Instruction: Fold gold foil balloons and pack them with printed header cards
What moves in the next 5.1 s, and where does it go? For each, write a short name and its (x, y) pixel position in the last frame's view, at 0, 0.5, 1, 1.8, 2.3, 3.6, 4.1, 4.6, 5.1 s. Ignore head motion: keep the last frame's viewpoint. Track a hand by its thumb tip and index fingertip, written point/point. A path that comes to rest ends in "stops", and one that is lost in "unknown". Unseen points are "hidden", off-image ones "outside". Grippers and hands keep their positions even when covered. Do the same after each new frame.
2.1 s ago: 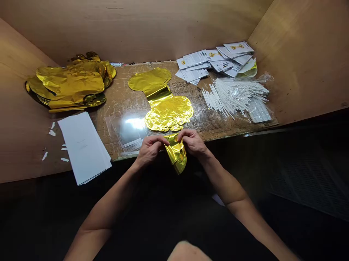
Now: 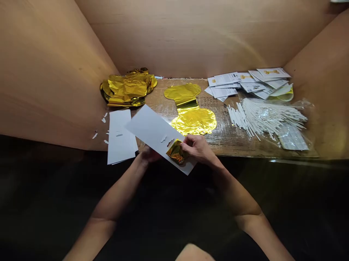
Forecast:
white printed header card: (161, 138) (195, 152) (192, 138) (189, 140) (189, 145) (186, 150) (190, 147) (216, 150) (225, 153)
clear plastic bag: hidden hidden hidden hidden hidden (180, 140) (189, 146) (215, 150) (223, 151)
left hand: (161, 132)/(168, 137) (193, 138)/(187, 141) (190, 131)/(187, 127) (184, 134)/(182, 129) (180, 136)/(175, 132) (179, 140)/(173, 129) (186, 135)/(181, 132) (215, 159)/(212, 154) (213, 167)/(218, 151)
right hand: (182, 144)/(186, 148) (199, 145)/(200, 146) (230, 117)/(232, 118) (199, 144)/(205, 147) (196, 145)/(193, 142) (194, 145)/(193, 152) (196, 153)/(195, 152) (221, 158)/(218, 160) (234, 168)/(220, 164)

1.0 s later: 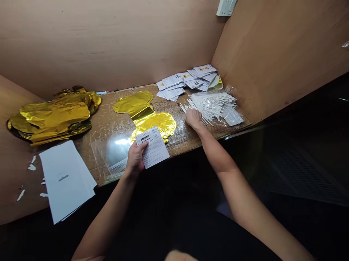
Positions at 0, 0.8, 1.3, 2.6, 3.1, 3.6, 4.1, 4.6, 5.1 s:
white printed header card: (152, 147) (149, 151) (152, 155) (148, 162) (152, 158) (177, 150) (185, 149) (185, 148) (182, 148)
clear plastic bag: hidden hidden hidden (136, 157) (148, 158) (176, 151) (186, 148) (186, 147) (182, 146)
left hand: (149, 141)/(146, 137) (144, 146)/(143, 141) (140, 149)/(136, 146) (138, 156)/(131, 145) (144, 147)/(141, 144) (180, 158)/(179, 154) (183, 165)/(184, 149) (185, 160)/(186, 147) (184, 161)/(188, 153)
right hand: (185, 114)/(188, 114) (160, 151)/(167, 151) (158, 153)/(157, 150) (156, 154)/(159, 160) (161, 161)/(162, 159) (185, 155)/(186, 157) (199, 158)/(190, 159) (186, 159)/(184, 165) (183, 161)/(183, 167)

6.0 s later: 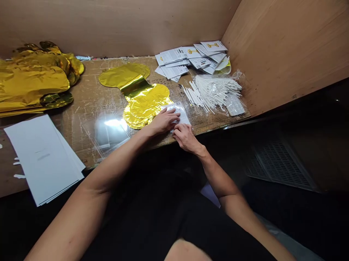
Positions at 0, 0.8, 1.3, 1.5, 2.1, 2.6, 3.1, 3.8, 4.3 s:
white printed header card: (178, 117) (176, 132) (204, 48) stops
gold foil balloon: (138, 92) (138, 92) (143, 100) (140, 100) (134, 86) (153, 124) (158, 137) (155, 150) (148, 148)
clear plastic bag: (178, 116) (175, 131) (203, 39) hidden hidden hidden hidden hidden hidden
left hand: (177, 124)/(179, 123) (172, 138)/(174, 139) (134, 91)/(129, 91) (132, 90)/(130, 92) (124, 64)/(126, 68) (151, 139)/(152, 136) (155, 148)/(162, 144) (149, 148)/(152, 146) (148, 154)/(145, 142)
right hand: (176, 135)/(174, 137) (184, 139)/(187, 137) (178, 83)/(180, 77) (164, 114)/(165, 112) (164, 118)/(166, 105) (166, 135)/(164, 138) (163, 144)/(163, 140) (156, 146)/(155, 143) (150, 150)/(147, 144)

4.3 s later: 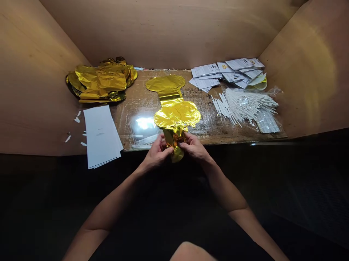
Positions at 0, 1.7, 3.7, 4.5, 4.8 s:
white printed header card: (101, 136) (168, 151) (172, 136) (162, 157) (172, 142)
clear plastic bag: hidden hidden hidden (151, 141) (170, 136)
left hand: (174, 148)/(173, 138) (168, 136)/(167, 139) (164, 124)/(161, 122) (154, 118)/(149, 121) (164, 126)/(167, 126)
right hand: (177, 145)/(175, 139) (177, 143)/(182, 147) (180, 135)/(177, 138) (171, 150)/(165, 154) (179, 139)/(176, 144)

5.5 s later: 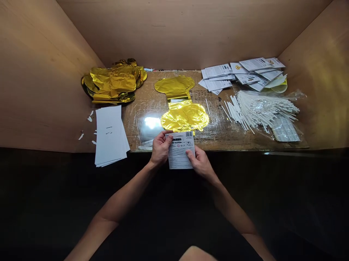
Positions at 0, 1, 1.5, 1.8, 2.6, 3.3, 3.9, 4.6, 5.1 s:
white printed header card: (182, 150) (172, 158) (191, 142) (208, 146) (208, 139) (208, 126) (205, 136) (250, 65) (250, 65)
gold foil balloon: (180, 104) (180, 104) (180, 104) (180, 104) (180, 104) (180, 104) (180, 104) (184, 107) (164, 69)
clear plastic bag: (182, 147) (180, 154) (194, 141) (204, 144) (205, 138) (206, 125) (202, 136) (251, 52) hidden
left hand: (175, 135)/(173, 133) (177, 141)/(177, 137) (197, 148)/(197, 143) (200, 162)/(203, 144) (202, 152)/(204, 148) (204, 135)/(204, 138) (197, 149)/(197, 150) (181, 114)/(176, 115) (171, 58)/(165, 65)
right hand: (188, 148)/(185, 148) (184, 151)/(189, 138) (203, 152)/(203, 154) (210, 156)/(208, 161) (207, 156)/(204, 164) (202, 145)/(198, 145) (206, 147)/(210, 146) (218, 107)/(220, 105) (207, 123)/(206, 124)

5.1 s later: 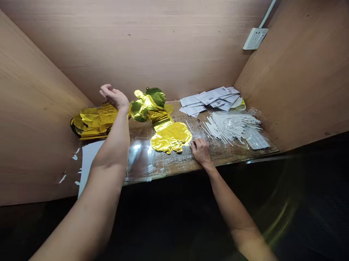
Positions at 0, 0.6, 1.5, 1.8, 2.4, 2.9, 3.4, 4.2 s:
gold foil balloon: (148, 105) (160, 114) (162, 133) (164, 136) (176, 139) (178, 156) (175, 165) (174, 182)
left hand: (153, 98)/(149, 102) (154, 114)/(157, 113) (143, 138)/(134, 130) (158, 142)/(150, 136) (169, 150)/(170, 152) (172, 163)/(173, 157) (173, 178)/(177, 173) (166, 172)/(168, 174)
right hand: (192, 143)/(192, 144) (192, 143)/(193, 140) (173, 141)/(174, 145) (169, 145)/(175, 149) (190, 144)/(185, 144) (187, 157)/(188, 161) (185, 172)/(184, 173) (177, 163)/(178, 163)

